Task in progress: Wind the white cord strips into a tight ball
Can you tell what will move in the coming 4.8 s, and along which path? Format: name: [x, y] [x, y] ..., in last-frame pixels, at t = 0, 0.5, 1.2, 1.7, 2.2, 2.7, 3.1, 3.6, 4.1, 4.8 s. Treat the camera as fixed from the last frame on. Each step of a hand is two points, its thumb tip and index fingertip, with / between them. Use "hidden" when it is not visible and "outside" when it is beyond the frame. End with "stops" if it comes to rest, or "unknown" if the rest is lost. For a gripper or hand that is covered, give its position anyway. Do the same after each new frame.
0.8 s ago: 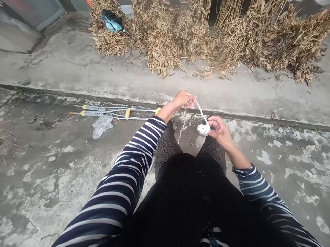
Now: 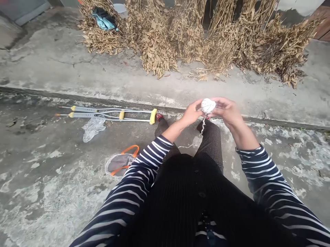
ball of white cord: [208, 106] [212, 101] [268, 47] [234, 68] [205, 105] [197, 124] [198, 127] [205, 116] [210, 108] [209, 107]
left hand: [206, 111]/[207, 102] [205, 109]/[205, 115] [197, 119]/[195, 124] [191, 112]/[191, 105] [201, 120]/[201, 124] [191, 105]/[192, 107] [194, 108]/[196, 108] [198, 120]/[200, 111] [200, 124]/[201, 126] [201, 127]/[198, 132]
right hand: [209, 110]/[210, 102] [211, 105]/[212, 97] [260, 57]/[267, 42] [235, 72]/[238, 60] [206, 107]/[205, 102] [200, 126]/[195, 123] [199, 132]/[199, 120] [206, 121]/[207, 112] [209, 111]/[211, 104] [214, 109]/[209, 107]

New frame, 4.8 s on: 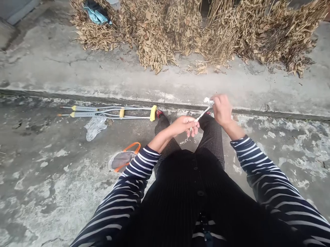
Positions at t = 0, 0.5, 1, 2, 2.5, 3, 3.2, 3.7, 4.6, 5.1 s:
ball of white cord: [208, 102] [198, 123] [204, 114] [236, 76] [231, 72] [225, 67] [221, 64] [204, 100] [214, 107] [203, 114]
left hand: [201, 123]/[197, 128] [197, 103]/[194, 107] [199, 114]/[202, 111] [195, 121]/[194, 125] [201, 99]/[200, 102] [204, 83]/[205, 83] [196, 96]/[196, 89] [201, 104]/[203, 104] [196, 124]/[196, 128] [200, 129]/[198, 134]
right hand: [214, 103]/[209, 101] [201, 124]/[198, 119] [205, 118]/[205, 110] [234, 84]/[235, 77] unknown

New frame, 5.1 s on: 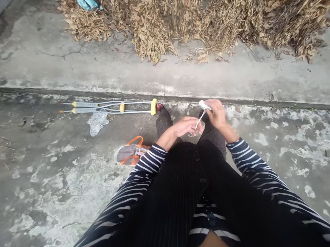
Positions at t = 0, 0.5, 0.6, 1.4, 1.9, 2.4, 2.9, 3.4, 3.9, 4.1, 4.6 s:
ball of white cord: [204, 106] [200, 119] [200, 120] [205, 110] [217, 91] [202, 111] [206, 114] [209, 107] [244, 69] [238, 68] [210, 98]
left hand: [201, 121]/[200, 126] [200, 99]/[198, 105] [200, 99]/[196, 105] [202, 115]/[204, 114] [203, 114]/[202, 120] [197, 97]/[195, 104] [201, 108]/[200, 109] [205, 110]/[207, 108] [197, 117]/[197, 118] [192, 117]/[192, 116] [205, 103]/[209, 97]
right hand: [207, 108]/[202, 105] [203, 119]/[201, 114] [202, 121]/[201, 113] [207, 113]/[206, 106] [218, 93]/[216, 88] [208, 110]/[201, 110] [206, 118]/[205, 108] [212, 112]/[208, 102] [239, 79]/[245, 67] [235, 79]/[237, 67] [212, 102]/[211, 93]

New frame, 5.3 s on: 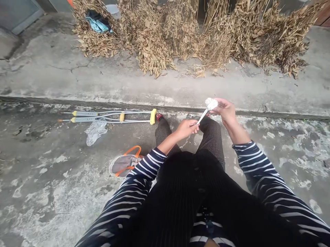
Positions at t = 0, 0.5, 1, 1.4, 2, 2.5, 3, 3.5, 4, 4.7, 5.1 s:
ball of white cord: [211, 104] [197, 118] [195, 128] [198, 126] [200, 125] [211, 118] [229, 93] [295, 23] [261, 44] [210, 96] [207, 102]
left hand: [197, 126]/[199, 128] [197, 116]/[197, 120] [193, 111]/[194, 112] [197, 126]/[201, 120] [198, 127]/[198, 122] [193, 123]/[193, 124] [201, 117]/[202, 120] [194, 132]/[193, 135] [223, 5]/[227, 14] [208, 104]/[210, 94] [205, 103]/[205, 105]
right hand: [211, 108]/[212, 101] [203, 117]/[195, 115] [198, 131]/[195, 124] [200, 129]/[199, 121] [199, 128]/[199, 121] [212, 120]/[210, 113] [227, 97]/[229, 86] [283, 31]/[297, 16] [256, 50]/[264, 32] [210, 96]/[209, 91] [209, 102]/[208, 96]

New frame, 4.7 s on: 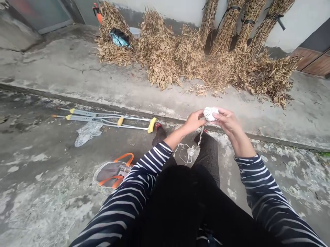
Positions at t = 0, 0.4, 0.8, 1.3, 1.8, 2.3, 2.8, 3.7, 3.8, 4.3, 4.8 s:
ball of white cord: [210, 114] [208, 119] [213, 120] [212, 118] [221, 111] [205, 114] [209, 114] [196, 137] [197, 133] [201, 128] [212, 115]
left hand: [208, 120]/[210, 112] [205, 119]/[206, 121] [205, 124]/[205, 126] [196, 126]/[198, 127] [188, 129]/[189, 128] [205, 122]/[205, 123] [201, 132]/[199, 135] [194, 129]/[192, 131] [193, 130]/[194, 129] [199, 131]/[201, 129] [195, 130]/[196, 131]
right hand: [212, 114]/[210, 110] [210, 119]/[209, 114] [213, 120]/[211, 116] [212, 119]/[210, 115] [220, 112]/[218, 107] [205, 115]/[206, 113] [206, 117]/[210, 113] [196, 141]/[195, 131] [197, 139]/[197, 131] [202, 130]/[202, 124] [210, 118]/[211, 114]

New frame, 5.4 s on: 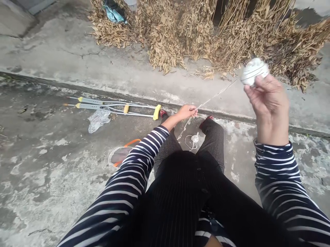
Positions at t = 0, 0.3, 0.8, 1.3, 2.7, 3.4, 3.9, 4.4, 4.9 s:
ball of white cord: [255, 72] outside [231, 94] [217, 105] [210, 102] [205, 105] [222, 90] [201, 112] [199, 120]
left hand: [196, 113]/[197, 114] [183, 100]/[184, 101] [201, 105]/[205, 98] [216, 113]/[215, 110] [205, 108]/[208, 109] [200, 103]/[202, 103] [196, 112]/[198, 114] [196, 114]/[198, 116] [194, 110]/[195, 111]
right hand: [250, 79]/[252, 73] outside [231, 96]/[230, 91] [217, 107]/[219, 103] [208, 105]/[211, 100] [204, 108]/[206, 101] [220, 94]/[225, 86] [205, 114]/[202, 111] [199, 126]/[199, 118]

